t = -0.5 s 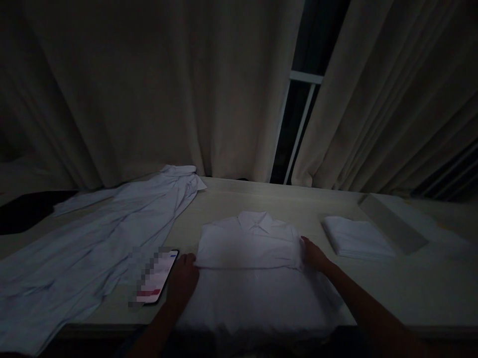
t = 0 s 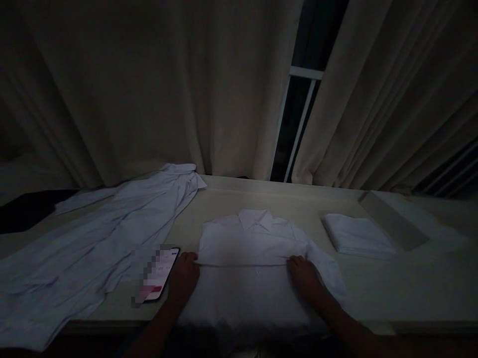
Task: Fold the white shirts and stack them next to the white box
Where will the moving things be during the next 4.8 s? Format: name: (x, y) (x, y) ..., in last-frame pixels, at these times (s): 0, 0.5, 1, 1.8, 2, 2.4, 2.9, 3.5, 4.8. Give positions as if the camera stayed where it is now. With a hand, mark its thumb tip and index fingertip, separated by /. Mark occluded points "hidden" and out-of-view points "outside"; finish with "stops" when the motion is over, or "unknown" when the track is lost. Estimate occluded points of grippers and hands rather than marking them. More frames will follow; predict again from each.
white collared shirt: (254, 276) (250, 276) (245, 275) (243, 275) (239, 270) (239, 272) (239, 271) (257, 269) (267, 256)
left hand: (193, 263)/(198, 259) (191, 265)/(197, 261) (201, 246)/(198, 251) (192, 261)/(190, 264) (187, 266)/(189, 266) (184, 268)/(187, 270) (211, 254)/(210, 243) (230, 243)/(227, 229) (246, 208)/(244, 208)
right hand: (295, 270)/(288, 263) (278, 257)/(276, 247) (263, 252)/(265, 241) (205, 225)/(211, 223) unknown

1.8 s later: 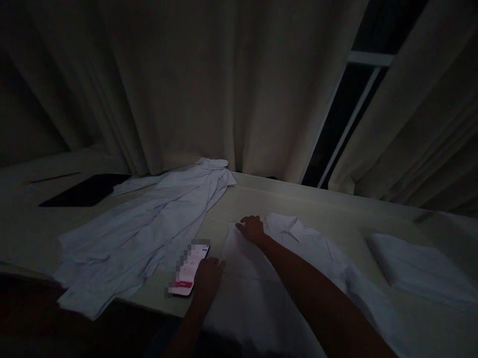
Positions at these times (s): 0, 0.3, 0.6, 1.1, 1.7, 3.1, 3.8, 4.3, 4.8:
white collared shirt: (275, 288) (271, 283) (270, 283) (272, 285) (289, 284) (301, 271) (298, 273) (297, 277) (305, 282)
left hand: (223, 261)/(220, 263) (219, 265)/(220, 265) (215, 267)/(217, 268) (243, 258)/(242, 246) (261, 248)/(258, 232) (277, 211)/(274, 211) (276, 214)/(273, 208) (266, 243)/(262, 227) (255, 250)/(254, 237)

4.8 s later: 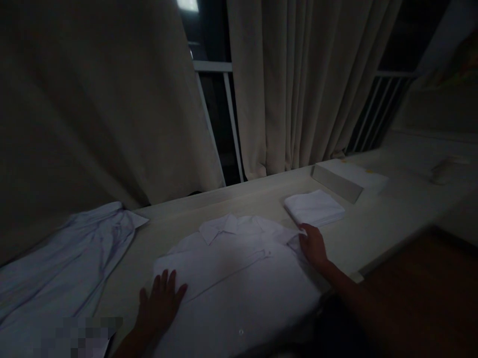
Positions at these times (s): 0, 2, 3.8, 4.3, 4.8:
left hand: (181, 288)/(179, 273) (204, 259)/(194, 251) (262, 223)/(263, 221) unknown

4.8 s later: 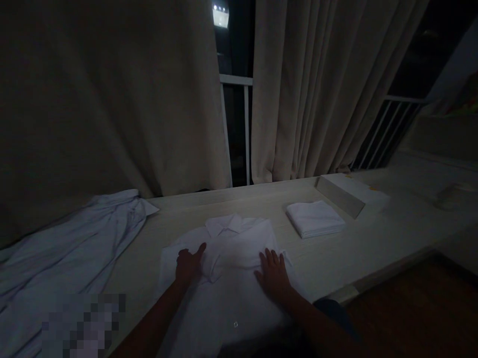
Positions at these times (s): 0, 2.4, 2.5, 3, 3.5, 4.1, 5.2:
white collared shirt: (230, 284) (236, 279) (237, 276) (242, 259) (246, 256) stops
right hand: (256, 272)/(260, 253) (289, 253)/(286, 246) (289, 253)/(286, 247) (289, 250)/(288, 251) (293, 247)/(289, 245) (275, 256)/(283, 242) (274, 255)/(283, 240)

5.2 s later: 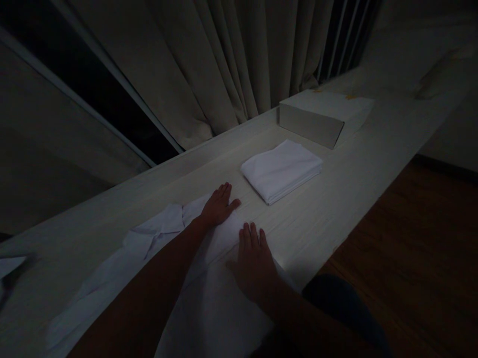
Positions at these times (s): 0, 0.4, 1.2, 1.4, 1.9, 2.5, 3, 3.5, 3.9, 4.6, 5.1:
white collared shirt: (176, 288) (174, 294) (175, 328) (168, 339) (170, 337) (167, 342) (163, 349) (164, 343) (164, 342) (163, 347) (176, 314)
left hand: (238, 201)/(231, 186) (224, 223)/(219, 203) outside/(99, 330) outside (98, 353)/(92, 325) outside outside outside outside (83, 356)/(64, 333) (86, 319)/(71, 299)
right hand: (226, 261)/(238, 230) (220, 261)/(233, 228) (217, 278)/(219, 244) (217, 279)/(220, 246) (218, 279)/(221, 246) (233, 260)/(234, 236) (241, 254)/(239, 239) (244, 252)/(238, 236) (245, 252)/(239, 233) (217, 274)/(218, 252) unknown

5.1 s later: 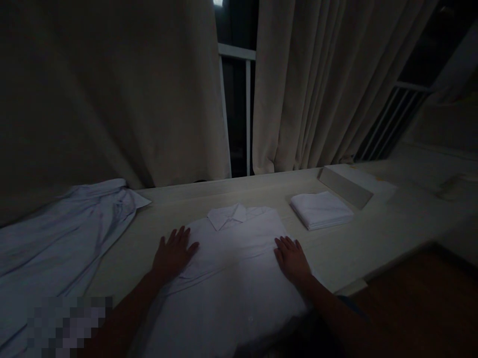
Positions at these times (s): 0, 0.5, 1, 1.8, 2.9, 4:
white collared shirt: (233, 274) (234, 277) (235, 273) (235, 266) (235, 248) (231, 280)
left hand: (194, 247)/(186, 232) (202, 256)/(197, 238) (204, 255)/(200, 239) (203, 244)/(192, 230) (206, 219)/(196, 210) outside

